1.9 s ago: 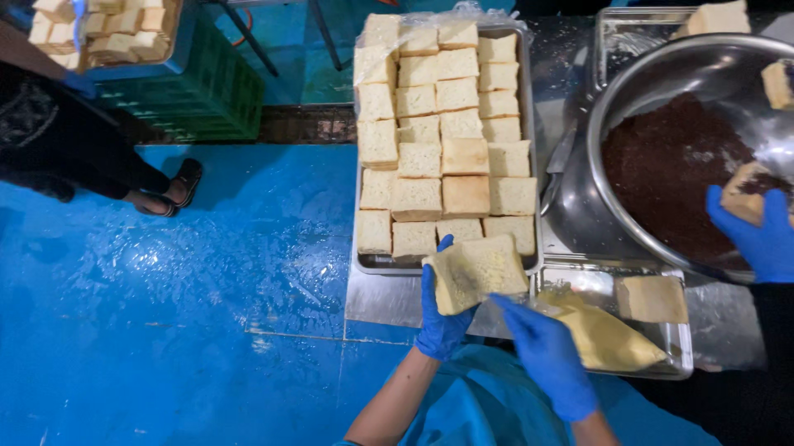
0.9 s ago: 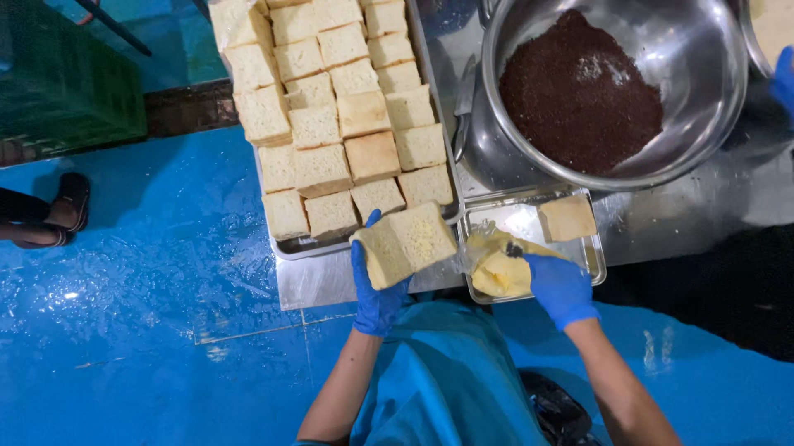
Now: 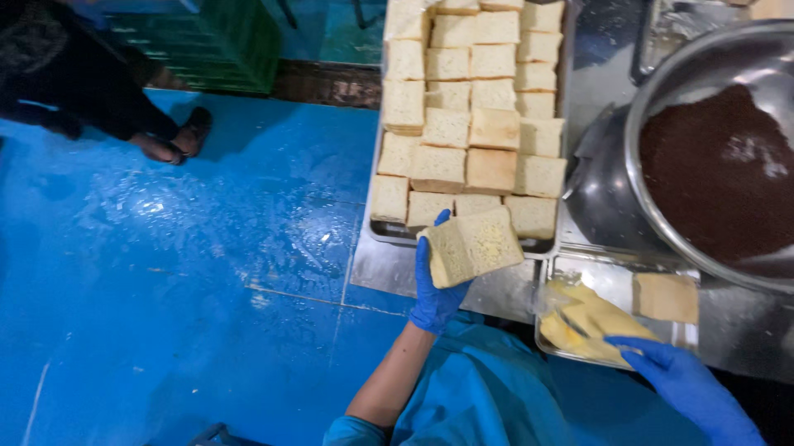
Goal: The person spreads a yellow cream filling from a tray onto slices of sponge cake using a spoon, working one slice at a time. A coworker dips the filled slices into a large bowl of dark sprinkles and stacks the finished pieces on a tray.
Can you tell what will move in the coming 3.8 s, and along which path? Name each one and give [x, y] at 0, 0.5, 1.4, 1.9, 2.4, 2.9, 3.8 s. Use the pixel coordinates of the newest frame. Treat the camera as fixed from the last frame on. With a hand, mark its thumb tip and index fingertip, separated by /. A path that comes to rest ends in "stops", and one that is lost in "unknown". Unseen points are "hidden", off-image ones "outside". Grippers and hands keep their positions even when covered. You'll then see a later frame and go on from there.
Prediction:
metal spoon: [578, 326] [497, 300] [488, 265] [492, 304] [625, 338] [682, 397] [667, 323]
pale sponge cake slice: [471, 247] [488, 256] [492, 249] [483, 249] [567, 281] [696, 278] [665, 284]
left hand: [420, 239]/[446, 213] [441, 245]/[468, 218] [439, 232]/[474, 211] [432, 227]/[471, 209] [573, 261]/[579, 257] [749, 268]/[714, 245] [419, 191]/[401, 172]
right hand: [618, 351]/[608, 343] [533, 330]/[524, 310] [529, 308]/[523, 287] [536, 344]/[522, 322] [636, 389]/[632, 366] [675, 445]/[674, 426] [671, 377]/[666, 347]

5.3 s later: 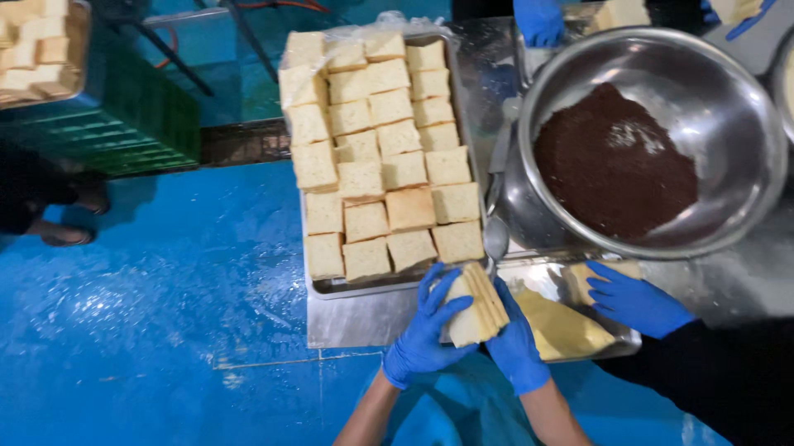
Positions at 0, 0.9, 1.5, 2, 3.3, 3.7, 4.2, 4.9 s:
metal spoon: [496, 240] [537, 265] [547, 309] hidden hidden [490, 290] [479, 324] [481, 322]
pale sponge cake slice: [474, 305] [468, 311] [413, 306] [411, 312] [434, 285] [462, 295] [447, 301] [443, 292]
left hand: [476, 342]/[474, 294] [459, 308]/[462, 284] [394, 304]/[400, 281] [388, 311]/[392, 288] [394, 292]/[402, 266] [436, 302]/[435, 265] [426, 306]/[426, 273] [421, 289]/[425, 261]
right hand: [482, 306]/[494, 279] [490, 317]/[504, 307] [569, 326]/[561, 315] [547, 312]/[548, 311] [585, 316]/[571, 302] [558, 340]/[532, 309] [539, 351]/[501, 316] [553, 337]/[545, 334]

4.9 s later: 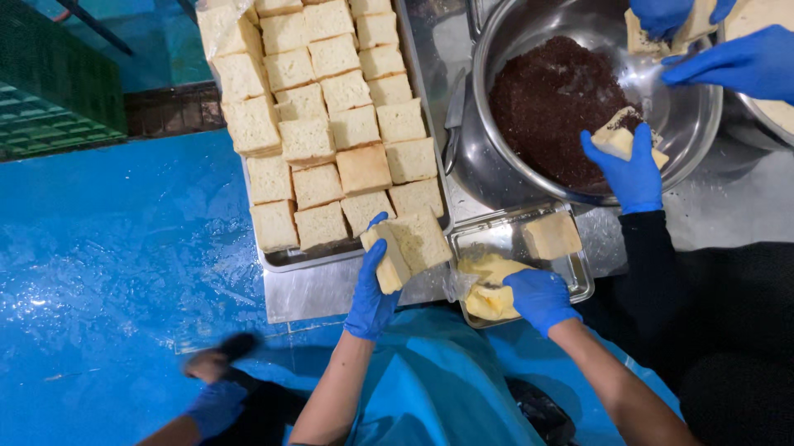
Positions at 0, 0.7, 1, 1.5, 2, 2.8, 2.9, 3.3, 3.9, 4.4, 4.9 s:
metal spoon: [443, 273] [444, 271] [434, 247] [494, 260] [491, 264] [486, 269] [467, 263] [427, 263] [396, 280] [395, 260] [382, 258]
pale sponge cake slice: [406, 249] [410, 244] [403, 247] [397, 244] [391, 241] [400, 249] [406, 249] [390, 243] [382, 243] [389, 247] [379, 247]
left hand: [381, 246]/[383, 217] [392, 241]/[390, 213] [382, 243]/[386, 219] [368, 238]/[378, 214] [359, 238]/[369, 212] [369, 241]/[380, 220] [374, 241]/[386, 220] [345, 242]/[375, 214] [331, 251]/[360, 214] [332, 250]/[371, 217] [320, 256]/[356, 216]
right hand: [514, 284]/[506, 281] [499, 296]/[468, 268] [490, 276]/[460, 246] [515, 268]/[507, 260] [509, 287]/[493, 277] [538, 289]/[521, 278] [513, 288]/[494, 271] [483, 303]/[450, 272] [454, 307]/[422, 279] [456, 306]/[424, 274] [449, 305]/[414, 273]

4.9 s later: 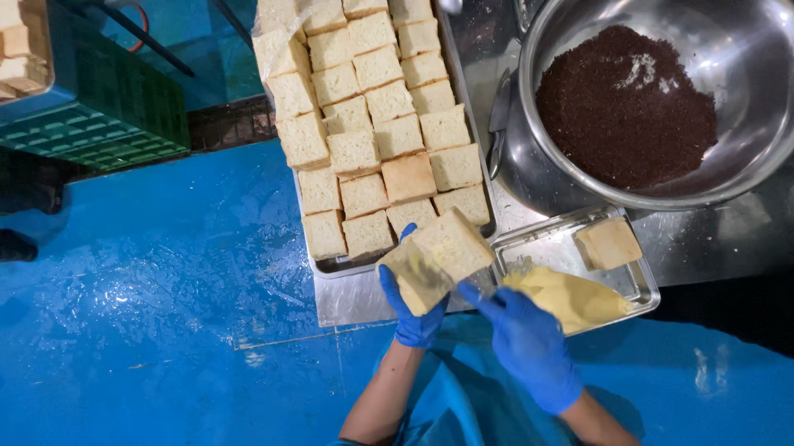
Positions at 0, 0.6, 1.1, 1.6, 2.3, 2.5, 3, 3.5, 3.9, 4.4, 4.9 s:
metal spoon: [439, 273] [481, 273] [540, 287] [552, 286] [566, 285] [545, 300] [500, 282] [453, 308] [463, 271] [465, 270] [490, 274]
pale sponge cake slice: [434, 260] [457, 266] [437, 262] [431, 261] [428, 264] [430, 269] [473, 273] [454, 272] [466, 269] [466, 266] [491, 268]
left hand: [377, 269]/[410, 228] [404, 270]/[431, 234] [384, 268]/[412, 236] [379, 267]/[406, 237] [375, 272]/[403, 242] [378, 272]/[406, 242] [428, 266]/[452, 246] [405, 272]/[434, 243] [412, 269]/[441, 241] [412, 266]/[439, 241] [470, 277]/[460, 242]
right hand: [510, 321]/[473, 288] [552, 324]/[510, 286] [596, 330]/[572, 300] [593, 361]/[582, 339] [586, 322]/[583, 300] [571, 330]/[563, 309] [545, 330]/[535, 308] [504, 333]/[490, 317] [514, 316]/[502, 300] [512, 308]/[499, 295] [527, 319]/[514, 302]

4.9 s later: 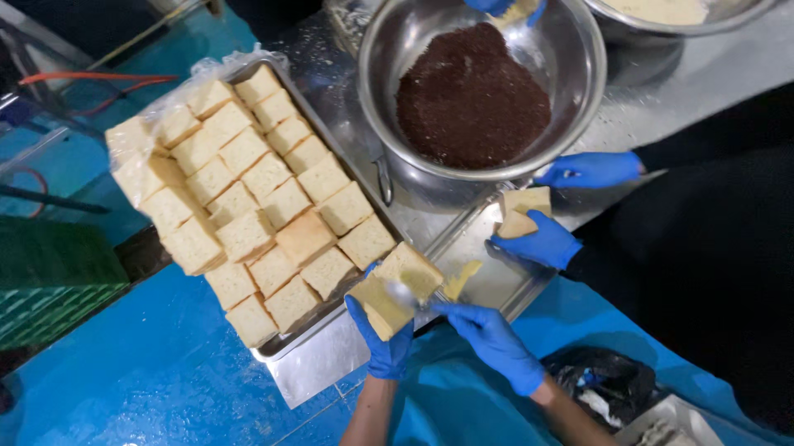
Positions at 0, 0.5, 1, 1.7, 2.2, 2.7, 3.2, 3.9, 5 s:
metal spoon: [402, 294] [484, 300] [555, 308] [543, 285] [479, 297] [475, 253] [423, 243] [442, 260] [480, 258]
pale sponge cake slice: [395, 290] [464, 254] [536, 204] [460, 232] stops
browned sponge cake slice: [305, 237] [305, 237] [305, 237] [305, 237] [315, 229] [368, 279] [413, 317] [404, 316] [388, 312]
left hand: [382, 306]/[369, 275] [415, 248]/[441, 235] [534, 194]/[499, 180] [392, 269]/[379, 254] [332, 250]/[317, 195] [389, 301]/[341, 246] [425, 365]/[411, 311] [375, 316]/[404, 298] [356, 313]/[383, 294]
right hand: [449, 320]/[434, 310] [528, 335]/[509, 321] [579, 347]/[567, 331] [569, 163]/[536, 155] [518, 123]/[483, 114] [475, 243]/[464, 223] [430, 289]/[409, 284] [428, 297]/[421, 302] [473, 296]/[462, 296]

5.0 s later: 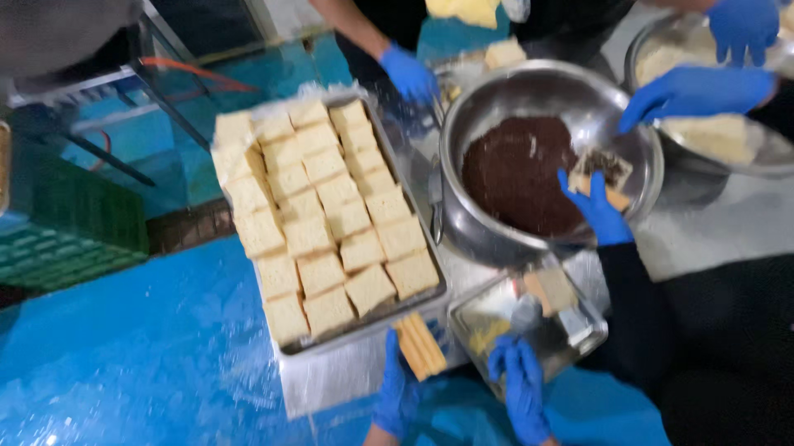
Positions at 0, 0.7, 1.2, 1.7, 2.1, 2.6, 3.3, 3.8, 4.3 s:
metal spoon: [525, 316] [550, 352] [527, 327] [523, 327] [525, 329] [526, 331] [525, 329] stops
browned sponge cake slice: [418, 346] [408, 345] [408, 348] [409, 349] [407, 349] [409, 350] [405, 347] [402, 342] [400, 341]
left hand: [393, 336]/[419, 326] [391, 337]/[406, 324] [392, 340]/[405, 329] [395, 341]/[402, 327] [393, 342]/[399, 327] [394, 341]/[401, 327] [391, 337]/[394, 325] [388, 333]/[391, 320] [386, 334]/[388, 321]
right hand: [511, 349]/[499, 347] [519, 365]/[530, 365] [506, 342]/[512, 342] [506, 344]/[509, 342] [508, 348]/[513, 345] [509, 350]/[513, 347] [507, 348]/[511, 346] stops

